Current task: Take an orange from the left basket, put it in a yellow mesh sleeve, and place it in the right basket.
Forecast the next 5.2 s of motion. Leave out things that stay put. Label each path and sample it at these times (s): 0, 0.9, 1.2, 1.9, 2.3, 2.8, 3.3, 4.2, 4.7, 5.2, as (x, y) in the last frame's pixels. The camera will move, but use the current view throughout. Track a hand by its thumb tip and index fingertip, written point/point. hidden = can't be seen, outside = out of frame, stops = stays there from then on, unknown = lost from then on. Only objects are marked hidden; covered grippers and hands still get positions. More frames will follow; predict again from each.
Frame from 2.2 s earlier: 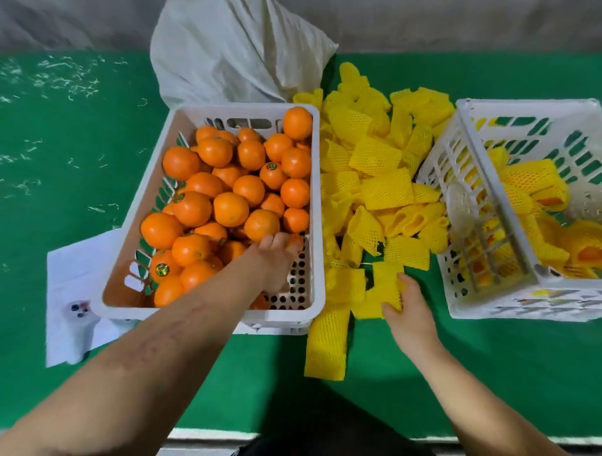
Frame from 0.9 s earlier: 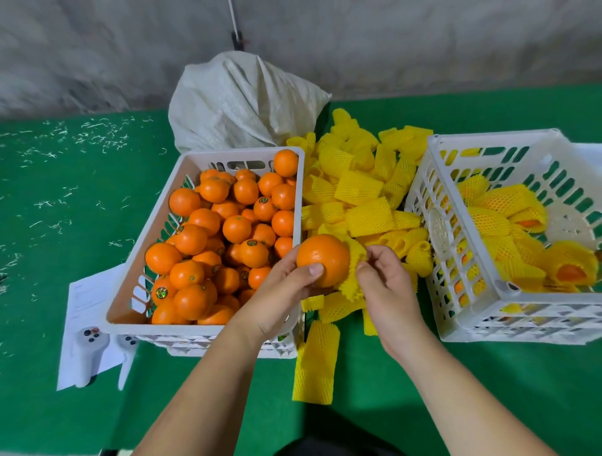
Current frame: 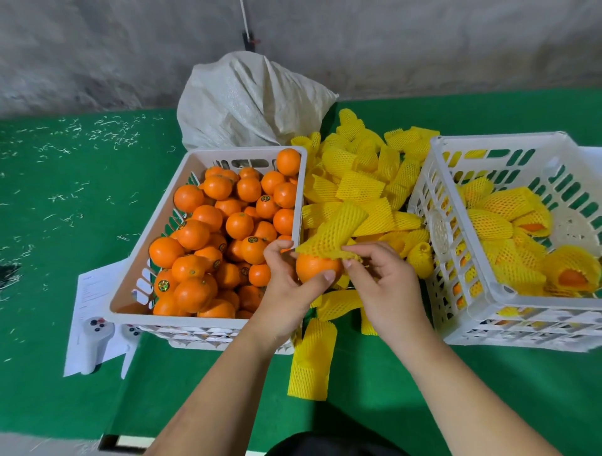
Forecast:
orange: (318, 265) (329, 256) (329, 255) (325, 251) (337, 255) (462, 243) (556, 272) hidden hidden (576, 289)
yellow mesh sleeve: (332, 234) (337, 237) (333, 240) (326, 248) (337, 257) (459, 245) (554, 269) hidden hidden (575, 288)
orange: hidden hidden hidden hidden hidden hidden hidden (276, 242) (258, 245) (329, 248)
yellow mesh sleeve: hidden hidden hidden hidden hidden hidden hidden (386, 233) (365, 237) (364, 243)
left hand: (334, 270)/(301, 239) (340, 270)/(313, 243) (337, 267)/(313, 238) (330, 272)/(308, 239) (339, 285)/(311, 236) (374, 280)/(364, 224) (343, 270)/(340, 259) (289, 249)/(285, 231) (267, 250)/(258, 228) (309, 216)/(320, 217)
right hand: (349, 260)/(341, 250) (355, 267)/(351, 259) (358, 265)/(357, 240) (352, 280)/(347, 267) (354, 294)/(356, 278) (421, 252)/(454, 213) (510, 261)/(523, 246) (393, 245)/(390, 233) (389, 246)/(391, 237) (358, 242)/(356, 247)

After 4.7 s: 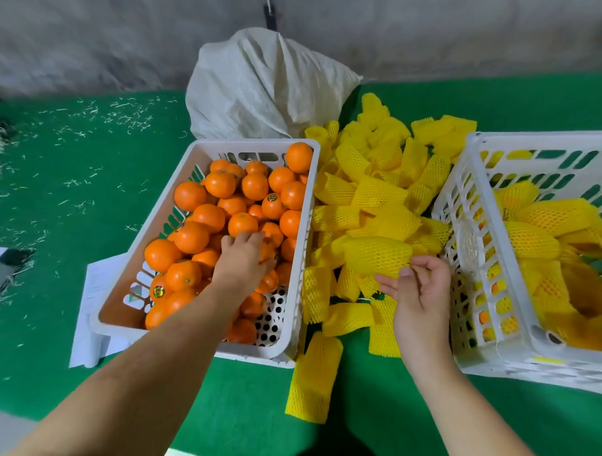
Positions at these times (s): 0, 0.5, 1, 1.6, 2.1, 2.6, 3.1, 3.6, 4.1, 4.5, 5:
orange: (262, 250) (334, 267) (321, 286) (338, 312) (330, 299) (343, 280) (333, 282) (340, 285) (345, 292) (326, 275) (338, 282)
yellow mesh sleeve: (378, 256) (374, 271) (368, 292) (373, 288) (371, 262) (373, 248) (347, 261) (359, 264) (359, 263) (347, 259) (343, 266)
left hand: (270, 256)/(262, 231) (312, 232)/(327, 230) (317, 253)/(343, 271) (341, 281)/(357, 287) (327, 255)/(327, 243) (357, 302)/(341, 250) (345, 283)/(338, 262) (360, 295)/(348, 262) (339, 271)/(342, 259) (333, 279)/(329, 257) (352, 302)/(330, 265)
right hand: (407, 269)/(410, 260) (367, 273)/(366, 274) (376, 274)/(363, 272) (367, 282)/(382, 279) (352, 298)/(350, 285) (373, 283)/(370, 275) (355, 292)/(352, 273) (377, 301)/(365, 285) (379, 296)/(373, 267) (350, 310)/(343, 285) (353, 306)/(358, 261)

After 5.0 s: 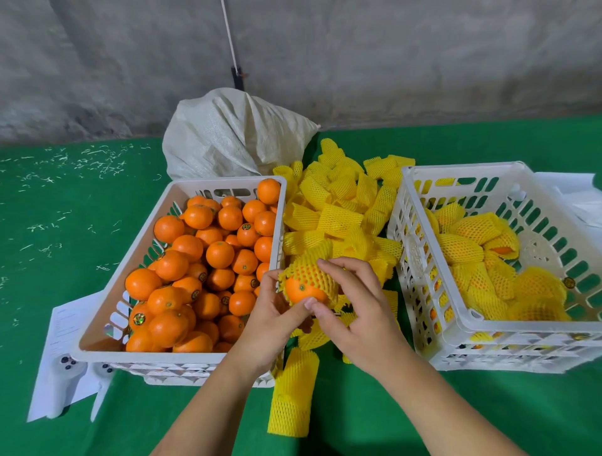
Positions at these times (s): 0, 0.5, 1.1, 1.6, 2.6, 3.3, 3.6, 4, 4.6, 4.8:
orange: (307, 286) (297, 283) (303, 282) (303, 285) (475, 249) (499, 302) stops
yellow mesh sleeve: (309, 271) (303, 269) (306, 272) (304, 281) (475, 249) (499, 301) stops
orange: hidden hidden hidden hidden hidden hidden (255, 294) (248, 305) (271, 260) (287, 281)
yellow mesh sleeve: hidden hidden hidden hidden hidden hidden (367, 273) (350, 261) (337, 264) (316, 269)
left hand: (317, 296)/(299, 273) (311, 289)/(293, 267) (316, 297)/(297, 262) (322, 306)/(297, 262) (303, 296)/(279, 256) (280, 279)/(284, 262) (255, 293)/(245, 268) (242, 313)/(245, 290) (283, 263)/(276, 255) (293, 279)/(295, 269)
right hand: (318, 297)/(320, 263) (317, 299)/(312, 280) (336, 295)/(328, 284) (331, 294)/(318, 279) (460, 264)/(503, 221) (421, 274)/(420, 256) (359, 286)/(357, 269) (352, 275)/(353, 267) (340, 267)/(340, 258) (316, 277)/(321, 269)

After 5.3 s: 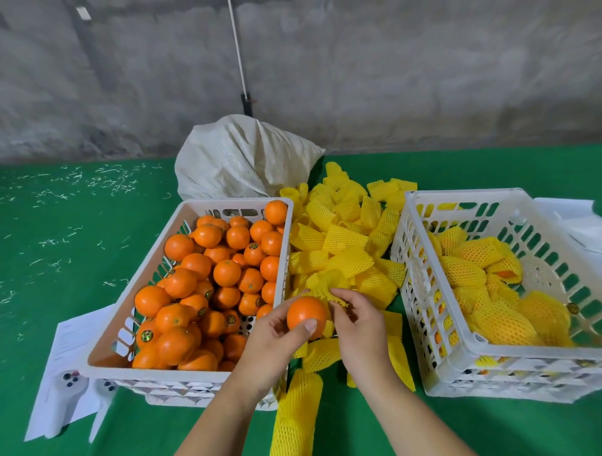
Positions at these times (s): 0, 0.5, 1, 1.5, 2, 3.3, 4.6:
orange: (308, 317) (290, 318) (301, 311) (305, 315) (291, 299) (318, 311) (356, 317)
yellow mesh sleeve: (326, 287) (305, 296) (310, 297) (304, 311) (292, 301) (323, 316) (356, 317)
left hand: (317, 316)/(312, 292) (305, 313)/(299, 297) (313, 324)/(295, 288) (316, 329)/(302, 291) (301, 327)/(283, 286) (335, 314)/(322, 293) (338, 290)/(348, 317)
right hand: (332, 300)/(330, 287) (317, 315)/(312, 301) (321, 317)/(313, 305) (311, 337)/(318, 294) (317, 340)/(315, 332) (331, 326)/(320, 307) (339, 327)/(352, 285)

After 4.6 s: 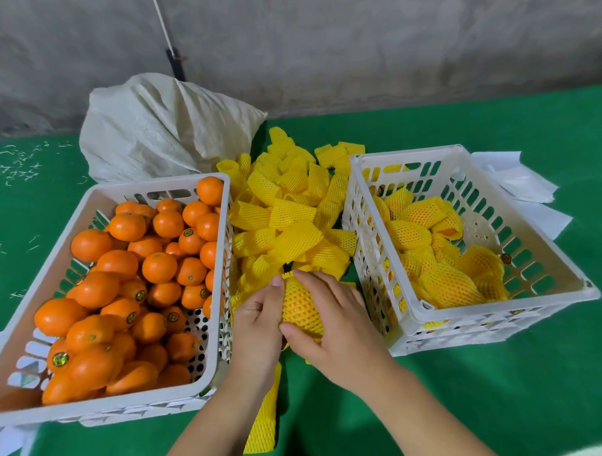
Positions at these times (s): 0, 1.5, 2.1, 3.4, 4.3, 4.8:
orange: (302, 305) (410, 239) stops
yellow mesh sleeve: (302, 305) (410, 241) stops
orange: (212, 255) (212, 255) (211, 254) (243, 281) (249, 314) (243, 313)
yellow mesh sleeve: (297, 241) (297, 241) (289, 243) (284, 253) (271, 287) (249, 284)
left hand: (280, 279)/(293, 307) (211, 276)/(203, 234) (223, 272)/(208, 245) (237, 277)/(251, 258) (264, 318)/(236, 272) (260, 320)/(239, 273)
right hand: (282, 321)/(295, 270) (294, 251)/(292, 238) (297, 250)/(297, 239) (270, 258)/(266, 273) (285, 289)/(279, 274) (278, 301)/(265, 280)

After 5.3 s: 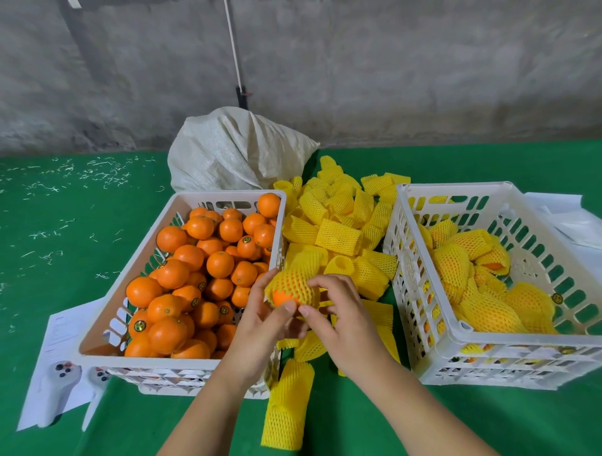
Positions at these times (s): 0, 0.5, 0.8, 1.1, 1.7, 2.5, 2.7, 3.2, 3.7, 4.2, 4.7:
orange: (291, 295) (300, 293) (305, 299) (303, 292) (291, 290) (325, 296) (394, 254) (467, 290) (464, 297) stops
yellow mesh sleeve: (294, 279) (301, 279) (307, 284) (304, 285) (293, 289) (325, 295) (392, 256) (465, 288) (464, 297) stops
yellow mesh sleeve: hidden hidden hidden hidden hidden hidden (342, 299) (342, 299) (342, 299) (320, 280) (318, 271)
left hand: (295, 301)/(281, 269) (309, 300)/(290, 280) (317, 312)/(296, 273) (312, 310)/(291, 279) (303, 312)/(276, 271) (314, 329)/(303, 278) (310, 321)/(300, 280) (297, 306)/(297, 284) (314, 289)/(322, 278) (253, 295)/(258, 264) (255, 286)/(251, 256)
right hand: (304, 306)/(308, 281) (318, 305)/(318, 278) (335, 292)/(323, 284) (324, 306)/(322, 275) (316, 313)/(316, 298) (305, 320)/(343, 270) (382, 262)/(406, 238) (444, 296)/(458, 266) (344, 295)/(343, 281) (324, 288)/(320, 276) (333, 284)/(333, 268)

